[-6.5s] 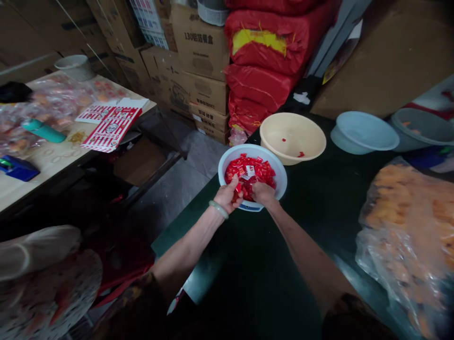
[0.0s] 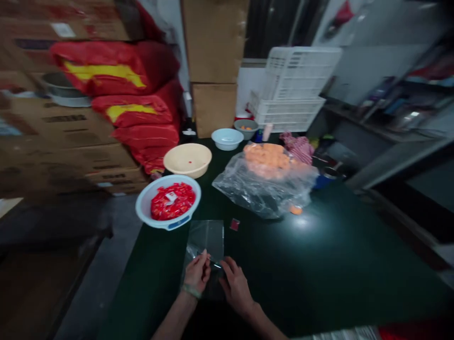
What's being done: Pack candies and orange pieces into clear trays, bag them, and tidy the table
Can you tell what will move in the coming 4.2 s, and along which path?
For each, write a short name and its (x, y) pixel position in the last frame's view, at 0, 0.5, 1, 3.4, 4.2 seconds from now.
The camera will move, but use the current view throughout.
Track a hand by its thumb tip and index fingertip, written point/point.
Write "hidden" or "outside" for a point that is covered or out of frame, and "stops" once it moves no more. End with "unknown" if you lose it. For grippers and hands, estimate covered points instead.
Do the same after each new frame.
small clear plastic bag: (204, 253) (198, 255) (191, 258) stops
white plastic basket: hidden outside outside (331, 215) (364, 231)
handful of small orange bits: (240, 235) (247, 224) (258, 224) (255, 231) (255, 231)
left hand: (208, 247)/(208, 257) (257, 222)/(252, 228) (271, 225)/(260, 216) (363, 240)/(355, 230) outside
right hand: (225, 279)/(219, 263) outside outside outside outside

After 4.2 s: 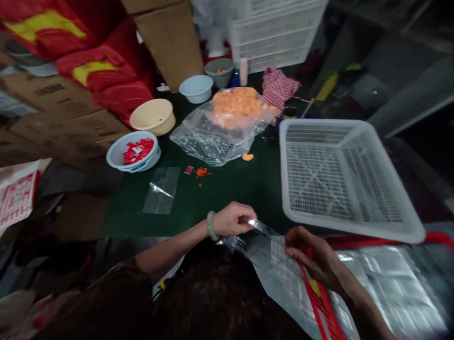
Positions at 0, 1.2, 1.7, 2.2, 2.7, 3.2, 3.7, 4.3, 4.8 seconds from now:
clear plastic tray: (268, 244) hidden (163, 194) (160, 194) (150, 182) (150, 182) (150, 182) (150, 182) (157, 187)
red wrapped candy: hidden hidden hidden hidden (136, 158) (139, 165) (154, 184) (167, 189) (164, 190)

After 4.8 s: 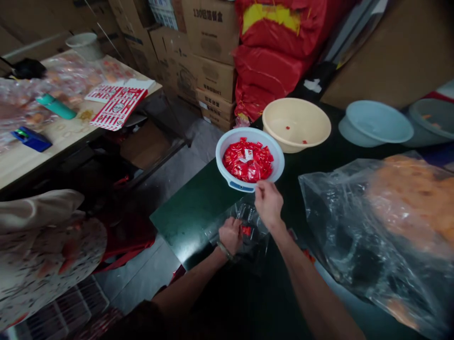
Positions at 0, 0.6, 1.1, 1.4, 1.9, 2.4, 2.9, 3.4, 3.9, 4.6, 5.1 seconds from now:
red wrapped candy: (245, 230) (248, 231) (248, 231) (244, 232) (243, 229) (225, 212) hidden hidden hidden hidden hidden
red wrapped candy: hidden (258, 209) (261, 239) (260, 236) (263, 236) (263, 236) (246, 228) hidden hidden hidden hidden
white sachet with red logo: (248, 154) (248, 154) (248, 154) (248, 154) (248, 154) (251, 152) (279, 231) (273, 241) (239, 227) (244, 229) (242, 231)
white sachet with red logo: hidden hidden hidden hidden hidden hidden (276, 240) (279, 252) (271, 249) (259, 237) (259, 237)
left hand: (239, 227)/(241, 226) (250, 213)/(251, 218) (256, 238)/(256, 237) (256, 236)/(257, 235) (260, 238)/(259, 238) (227, 217)/(231, 212) (246, 232)/(243, 230) (267, 217)/(264, 210) (237, 227)/(238, 230) (240, 226)/(238, 221) (273, 255)/(277, 252)
right hand: (254, 189)/(254, 186) (258, 209)/(258, 205) (267, 242)/(263, 241) (267, 239)/(263, 238) (252, 172)/(252, 164) (249, 153)/(248, 153) (277, 235)/(275, 246) (275, 243)/(272, 250) (269, 248)/(268, 246) (282, 248)/(280, 244) (301, 252)/(316, 246)

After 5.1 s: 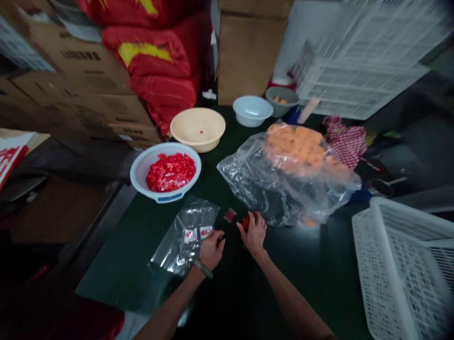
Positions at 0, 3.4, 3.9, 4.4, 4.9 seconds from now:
pinch of small orange bits: hidden hidden hidden (210, 275) (193, 267)
left hand: (221, 238)/(224, 234) (179, 192)/(187, 185) (187, 186)/(190, 184) (215, 276)/(213, 277) (194, 266)/(192, 267)
right hand: (241, 222)/(249, 210) (219, 221)/(222, 215) (218, 217)/(220, 211) (211, 271)/(211, 273) (199, 269)/(201, 267)

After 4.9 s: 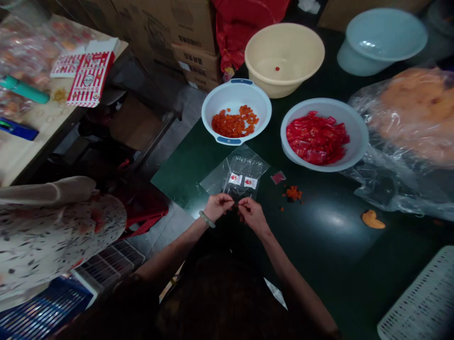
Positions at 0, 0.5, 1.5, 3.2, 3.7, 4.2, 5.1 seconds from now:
pinch of small orange bits: (235, 203) (230, 189) (239, 165) (242, 160) stops
left hand: (237, 203)/(232, 202) (232, 189)/(232, 191) (236, 168)/(238, 167) (234, 120)/(236, 117) (240, 136)/(242, 135) (236, 128)/(235, 134) (244, 166)/(246, 168)
right hand: (239, 206)/(240, 206) (251, 186)/(254, 186) (249, 164)/(247, 161) (311, 164)/(312, 163) (316, 165)/(313, 168) unknown

